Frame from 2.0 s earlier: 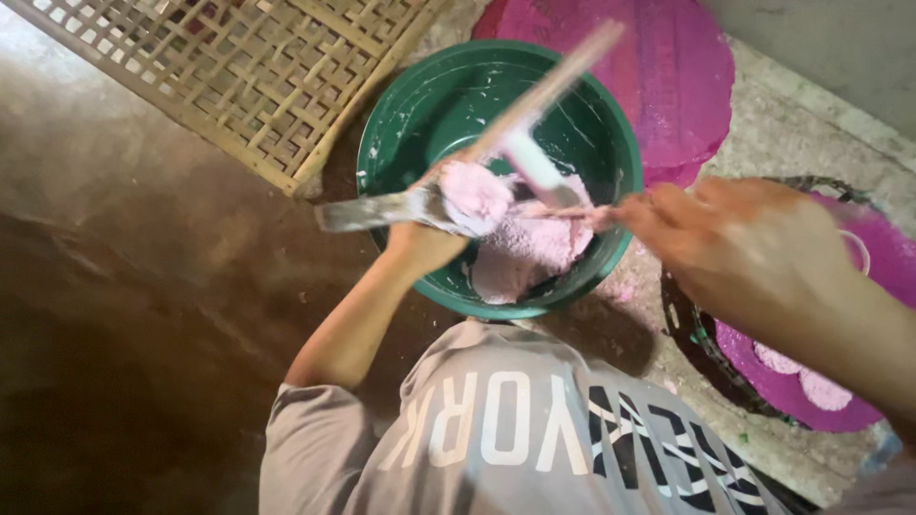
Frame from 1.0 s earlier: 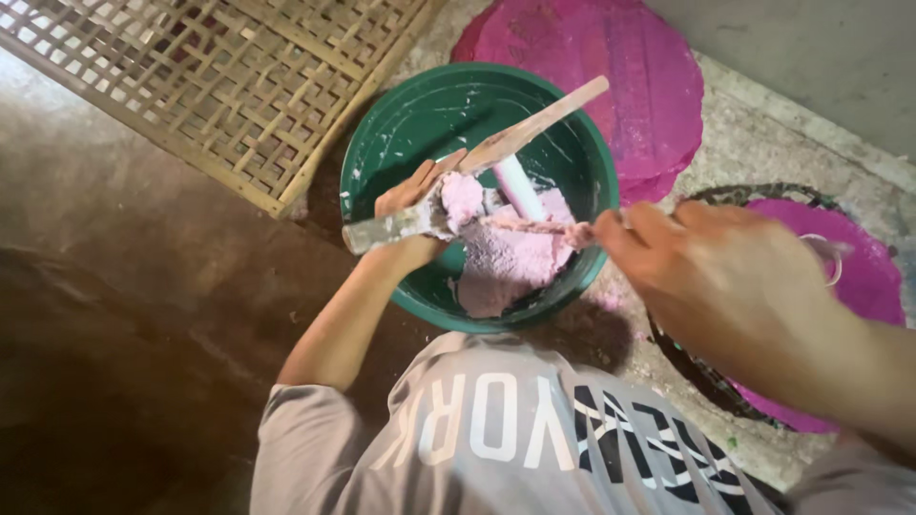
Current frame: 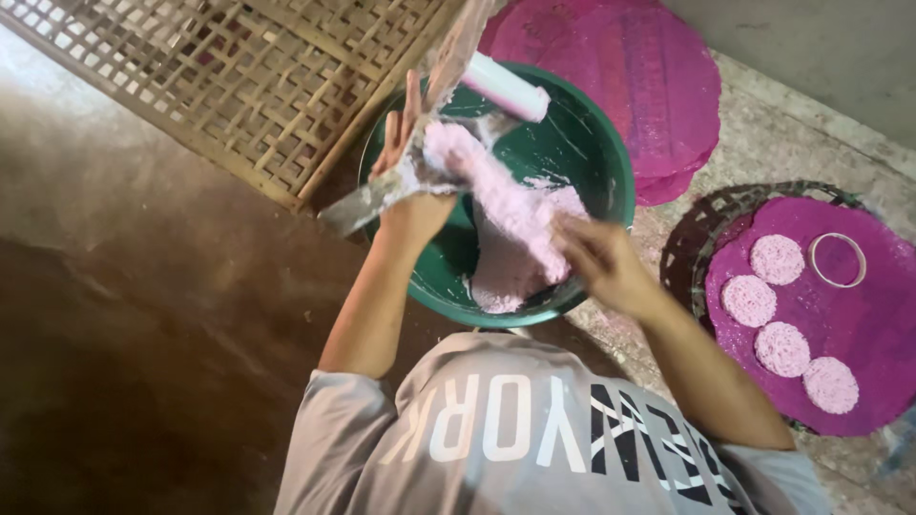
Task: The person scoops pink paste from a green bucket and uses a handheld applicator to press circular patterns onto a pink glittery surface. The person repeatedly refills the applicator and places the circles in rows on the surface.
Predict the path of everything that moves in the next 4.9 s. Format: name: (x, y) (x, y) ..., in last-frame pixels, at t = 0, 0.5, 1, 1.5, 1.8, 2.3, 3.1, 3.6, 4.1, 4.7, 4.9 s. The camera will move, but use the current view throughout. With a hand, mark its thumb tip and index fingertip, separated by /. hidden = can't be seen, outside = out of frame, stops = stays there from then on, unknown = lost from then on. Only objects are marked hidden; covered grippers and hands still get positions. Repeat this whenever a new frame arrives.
wooden hand press with brass barrel: (441, 146) (380, 88) (667, 288) (837, 401) (898, 402) outside outside (819, 330) (817, 280) (818, 271) (809, 263)
paste-covered wooden spatula: (515, 212) (485, 237) (533, 250) (586, 265) stops
white plastic ring mold: (837, 260) (837, 260) (837, 260) (837, 260) (837, 260) (837, 260) (748, 268) (754, 279) stops
round magenta mesh mat: (816, 315) (816, 315) (816, 315) (816, 315) (816, 315) (780, 295) (855, 281) stops
dark round woven tray: (784, 303) (784, 303) (784, 303) (784, 303) (784, 303) (753, 295) (840, 289) stops
left hand: (469, 155)/(443, 97) (416, 122)/(403, 92) (618, 317)/(637, 278) (799, 425)/(818, 389) (816, 359)/(855, 336) (676, 233)/(675, 217) (714, 281)/(725, 275) (784, 211)/(815, 216) (740, 181)/(755, 181) (732, 180)/(752, 186) (732, 162)/(754, 175)
right hand: (553, 242)/(540, 212) (536, 261)/(520, 242) (845, 265)/(861, 161) (914, 465)/outside outside/(867, 433) outside/(896, 412) (890, 455)/(873, 396) (903, 400)/(786, 376) (883, 320)/(826, 358) (866, 300)/(847, 351) (852, 292)/(820, 323)

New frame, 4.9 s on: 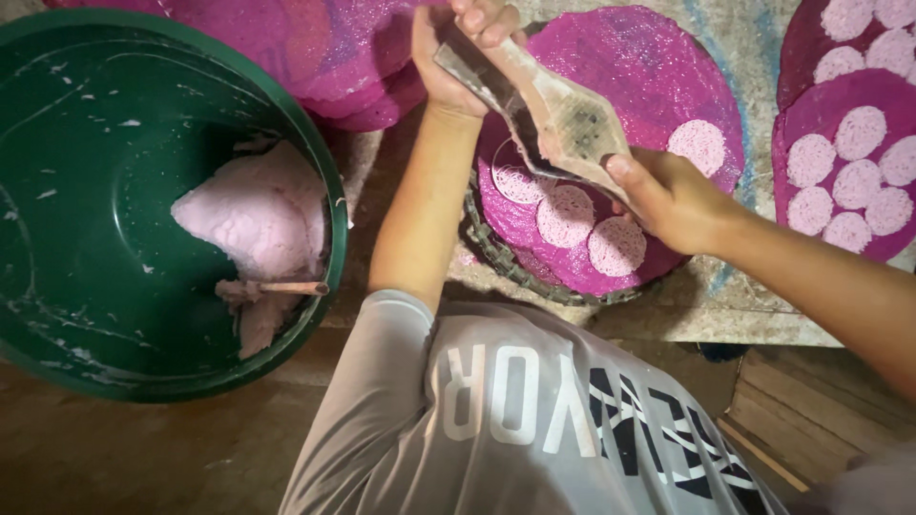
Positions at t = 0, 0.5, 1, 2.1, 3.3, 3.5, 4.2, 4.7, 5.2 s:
wooden hand press with brass barrel: (565, 129) (570, 132) (550, 128) (737, 159) (571, 61) (558, 64) (567, 55) (673, 88) (868, 245)
white plastic ring mold: (521, 172) (521, 172) (521, 172) (556, 89) (532, 107) (532, 107) (532, 107) (543, 106) (588, 137)
left hand: (424, 4)/(456, 19) (443, 26)/(468, 32) (426, 9)/(460, 11) (550, 134)/(566, 22) outside outside outside (550, 117)/(527, 45) (602, 177)/(610, 55)
right hand: (616, 156)/(607, 187) (623, 159)/(629, 218) (605, 168)/(589, 183) (777, 253)/(699, 196) (624, 87)/(627, 116) (605, 89)/(607, 122) (610, 77)/(621, 118) (716, 187)/(657, 168) (820, 323)/(758, 278)

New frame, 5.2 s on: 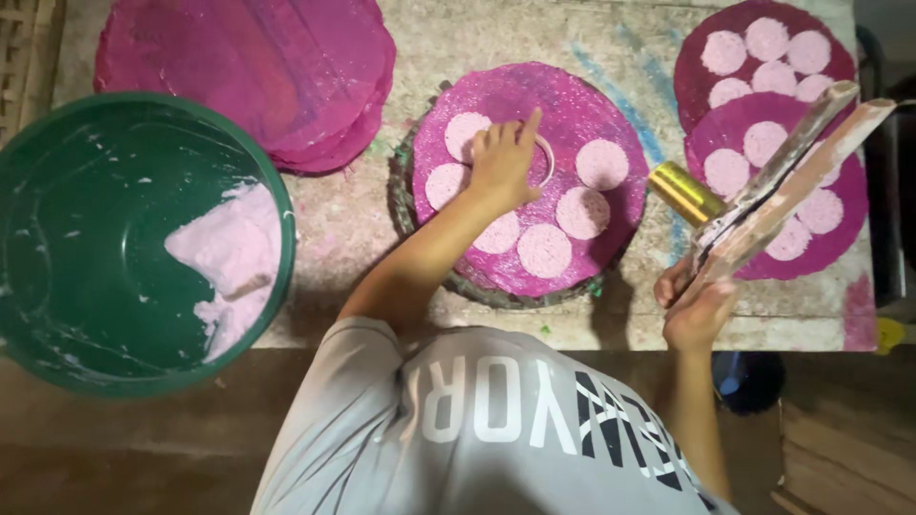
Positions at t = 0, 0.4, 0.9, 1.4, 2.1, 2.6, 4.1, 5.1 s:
wooden hand press with brass barrel: (751, 217) (495, 350) outside outside outside outside (88, 281) (54, 208)
paste-covered wooden spatula: (243, 289) (243, 289) (243, 289) (243, 289) (260, 306) (245, 341) (180, 300) (216, 208)
white plastic ring mold: (527, 162) (520, 188) stops
left hand: (546, 196)/(533, 100) (467, 378)/(500, 343) (140, 494)/(168, 452) outside outside (19, 318)/outside (131, 298)/(84, 228) (104, 198)/outside
right hand: (727, 284)/(683, 263) (538, 394)/(574, 336) outside/(150, 468) outside/(133, 462) (249, 319)/(255, 306) (259, 362)/(268, 350) (184, 369)/(196, 334) (207, 307)/(191, 269)

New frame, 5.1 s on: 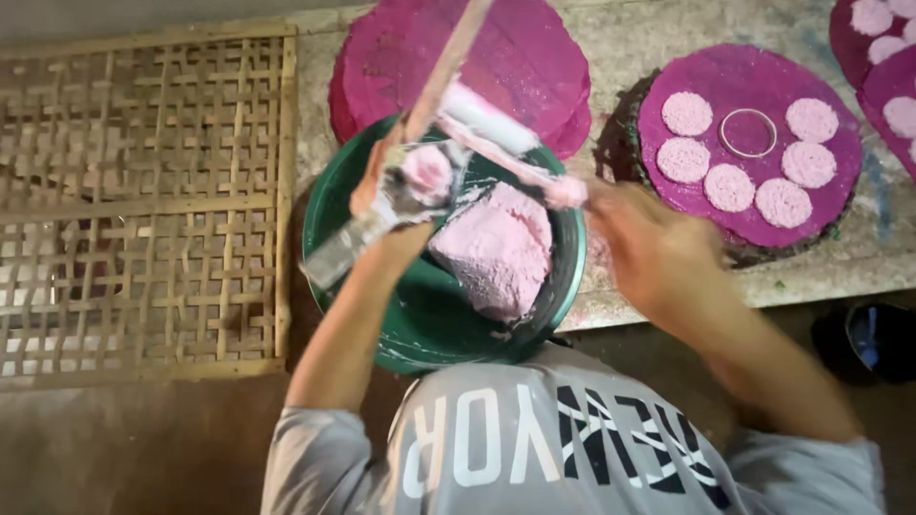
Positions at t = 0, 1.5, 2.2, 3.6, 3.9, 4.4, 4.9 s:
wooden hand press with brass barrel: (418, 169) (804, 237) outside (808, 109) (825, 110) (806, 104) (827, 96)
paste-covered wooden spatula: (518, 167) (459, 220) stops
white plastic ring mold: (749, 133) (749, 133) (783, 135) (798, 117) stops
left hand: (443, 162)/(407, 97) (714, 253)/(732, 234) (824, 161)/(826, 130) (707, 39)/(724, 43) (721, 51)/(739, 55) (722, 28)/(736, 35) (737, 23)/(756, 27)
right hand: (594, 219)/(587, 185) outside outside (868, 121)/(849, 192) (881, 125)/(882, 190) (858, 121)/(849, 175) (874, 114)/(865, 167)

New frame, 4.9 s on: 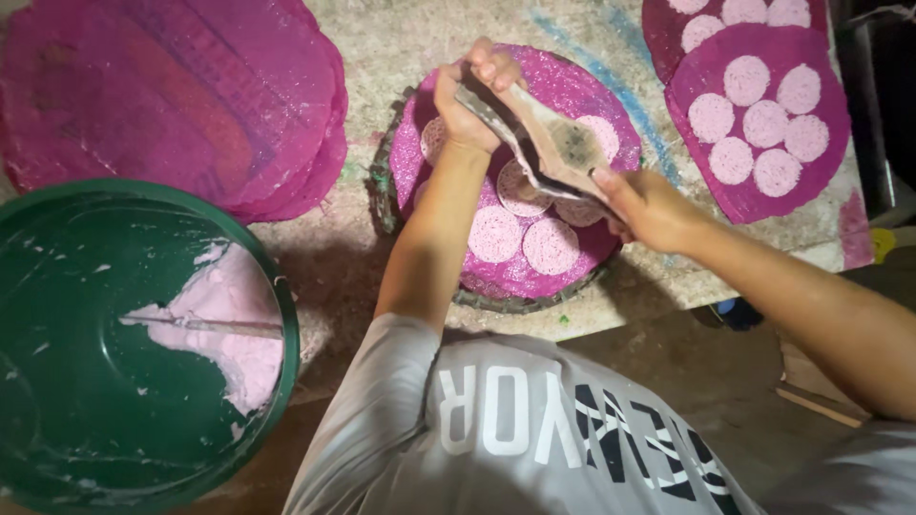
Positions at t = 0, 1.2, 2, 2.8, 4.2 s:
wooden hand press with brass barrel: (558, 146) (768, 206) (716, 202) (617, 209) (470, 158)
white plastic ring mold: (524, 187) (529, 120) (489, 186) (477, 195) (479, 194)
round magenta mesh mat: (515, 172) (515, 172) (535, 192) (527, 203) (527, 203)
dark round woven tray: (505, 183) (505, 183) (536, 203) (531, 212) (531, 212)
left hand: (454, 59)/(473, 66) (532, 159)/(526, 64) (460, 243)/(423, 188) (479, 187)/(466, 135) (346, 92)/(376, 111)
right hand: (601, 168)/(608, 213) (779, 279)/(729, 236) (741, 278)/(679, 219) (647, 261)/(602, 262) (510, 172)/(527, 189)

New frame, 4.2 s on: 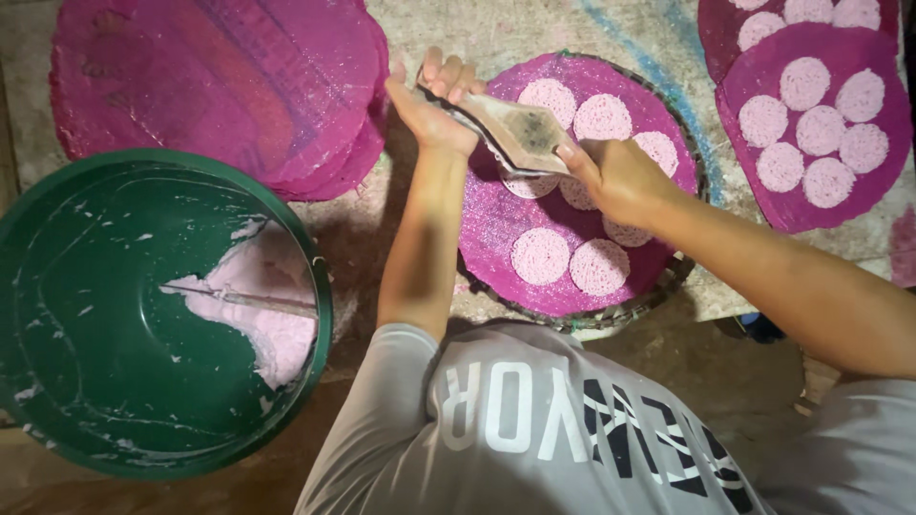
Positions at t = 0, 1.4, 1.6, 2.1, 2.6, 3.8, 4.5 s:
wooden hand press with brass barrel: (522, 134) (642, 108) (676, 138) (714, 173) (714, 175) (718, 180) (767, 257)
white plastic ring mold: (530, 172) (538, 164) (544, 163) (541, 172) (545, 164) (538, 165) (443, 173)
left hand: (401, 62)/(430, 83) (507, 162)/(506, 110) (506, 187)/(511, 145) (524, 194)/(509, 132) (549, 192)/(518, 117) (537, 186)/(512, 120) (458, 205)/(392, 140)
right hand: (566, 149)/(578, 170) (679, 152)/(639, 178) (702, 194)/(652, 205) (727, 228)/(674, 226) (729, 235)/(673, 232) (730, 243)/(673, 235) (735, 288)/(740, 306)

